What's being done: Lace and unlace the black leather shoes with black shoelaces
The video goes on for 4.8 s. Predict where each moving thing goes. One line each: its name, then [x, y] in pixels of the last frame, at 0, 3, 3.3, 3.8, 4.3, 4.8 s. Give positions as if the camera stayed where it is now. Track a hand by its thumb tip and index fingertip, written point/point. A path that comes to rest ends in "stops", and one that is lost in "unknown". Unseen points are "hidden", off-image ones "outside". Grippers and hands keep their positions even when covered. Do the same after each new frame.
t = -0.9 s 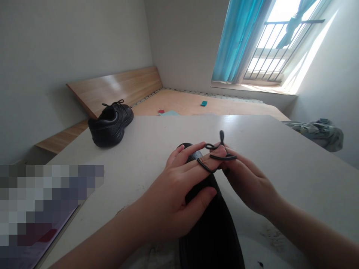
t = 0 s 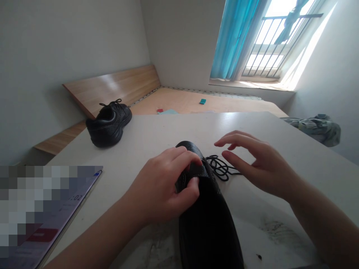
black leather shoe: [206, 209] [202, 217] [200, 220] stops
left hand: [193, 178]/[201, 168] [170, 190]/[188, 168] stops
right hand: [224, 157]/[217, 151] [197, 223]/[188, 200] [193, 220]/[177, 187] [194, 206]/[177, 191] [191, 198]/[180, 173] [198, 186]/[181, 177]

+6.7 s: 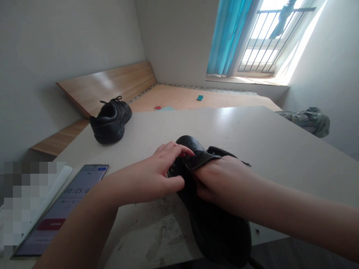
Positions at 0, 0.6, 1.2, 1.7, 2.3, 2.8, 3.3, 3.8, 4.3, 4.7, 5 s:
black leather shoe: [208, 206] [209, 205] [211, 205] [215, 201] [207, 205] [209, 211] [206, 209] stops
black shoelace: [223, 152] [223, 152] [223, 152] [223, 152] [223, 152] [223, 152] [223, 152] [223, 152] [229, 154] [253, 102] [198, 163]
black insole: hidden hidden hidden hidden [204, 176] [213, 176] [225, 209] stops
left hand: [180, 180]/[194, 160] [180, 180]/[193, 160] [187, 177]/[196, 160] [191, 182]/[212, 165] [180, 142]/[188, 152] [168, 121]/[187, 155] unknown
right hand: [198, 185]/[191, 176] [210, 189]/[200, 199] unknown

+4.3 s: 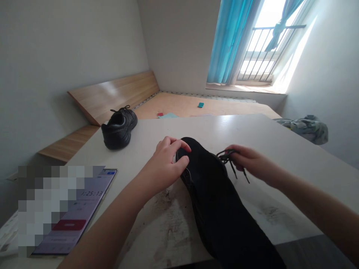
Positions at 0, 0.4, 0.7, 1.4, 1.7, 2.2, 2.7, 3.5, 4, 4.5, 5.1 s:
black leather shoe: [208, 209] [207, 211] [207, 210] [208, 210] [207, 210] [207, 209] [208, 210] [208, 210] [210, 211] [210, 201] [249, 162]
black shoelace: [229, 159] [244, 119] [202, 167] stops
right hand: [230, 152]/[225, 158] [246, 117]/[242, 119] [219, 170]/[206, 148] [224, 157]/[212, 153] [217, 156]/[219, 162] [218, 156]/[236, 168] [223, 155]/[219, 151] [238, 184]/[244, 194] unknown

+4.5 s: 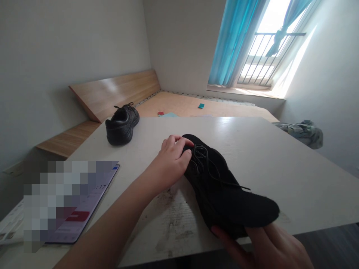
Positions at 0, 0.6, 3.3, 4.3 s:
black leather shoe: [212, 196] [248, 162] [274, 126] [274, 126]
left hand: [187, 150]/[192, 148] [186, 153]/[192, 147] [190, 168]/[193, 159] unknown
right hand: [228, 225]/[230, 215] [259, 177]/[273, 164] [194, 199]/[169, 186] [117, 131]/[122, 126]

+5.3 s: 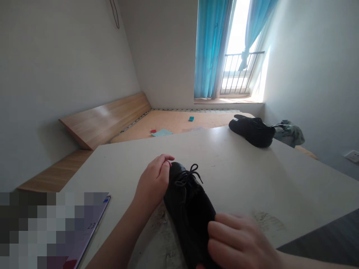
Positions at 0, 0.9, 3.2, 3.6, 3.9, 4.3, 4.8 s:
black leather shoe: [191, 217] [195, 196] [191, 189] [187, 193] [188, 194] [189, 190] [192, 196]
black shoelace: [188, 176] [191, 177] hidden [188, 193] [199, 189] [183, 181] [177, 174]
left hand: [166, 162]/[173, 162] [184, 184]/[184, 185] unknown
right hand: [199, 257]/[225, 267] [191, 179]/[193, 179] [190, 181]/[188, 181] [199, 198]/[202, 193] [228, 162]/[228, 166] [189, 171]/[195, 177] [192, 183]/[194, 182]

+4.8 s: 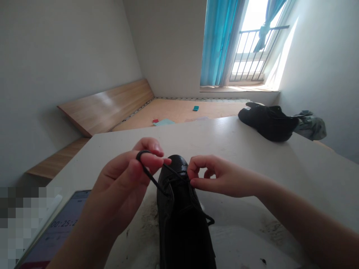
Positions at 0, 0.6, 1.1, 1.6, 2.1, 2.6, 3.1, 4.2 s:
black leather shoe: [184, 217] [185, 220] [186, 221] [185, 219] [184, 221] [188, 218] [187, 219] [186, 224]
black shoelace: [168, 176] [180, 188] [180, 186] [192, 170] [184, 190] [174, 203] [183, 195] [178, 179]
left hand: [135, 158]/[152, 163] [176, 179]/[167, 218] [176, 178]/[170, 189] [176, 172]/[172, 184] [179, 173]/[175, 184] [123, 251]/[133, 248] [173, 240]/[162, 256] [170, 161]/[177, 167]
right hand: [189, 185]/[193, 182] [189, 176]/[193, 177] [184, 189]/[192, 193] [220, 133]/[227, 156] [220, 203]/[220, 222] [188, 175]/[191, 177] [192, 184]/[197, 184] [187, 178]/[194, 173]

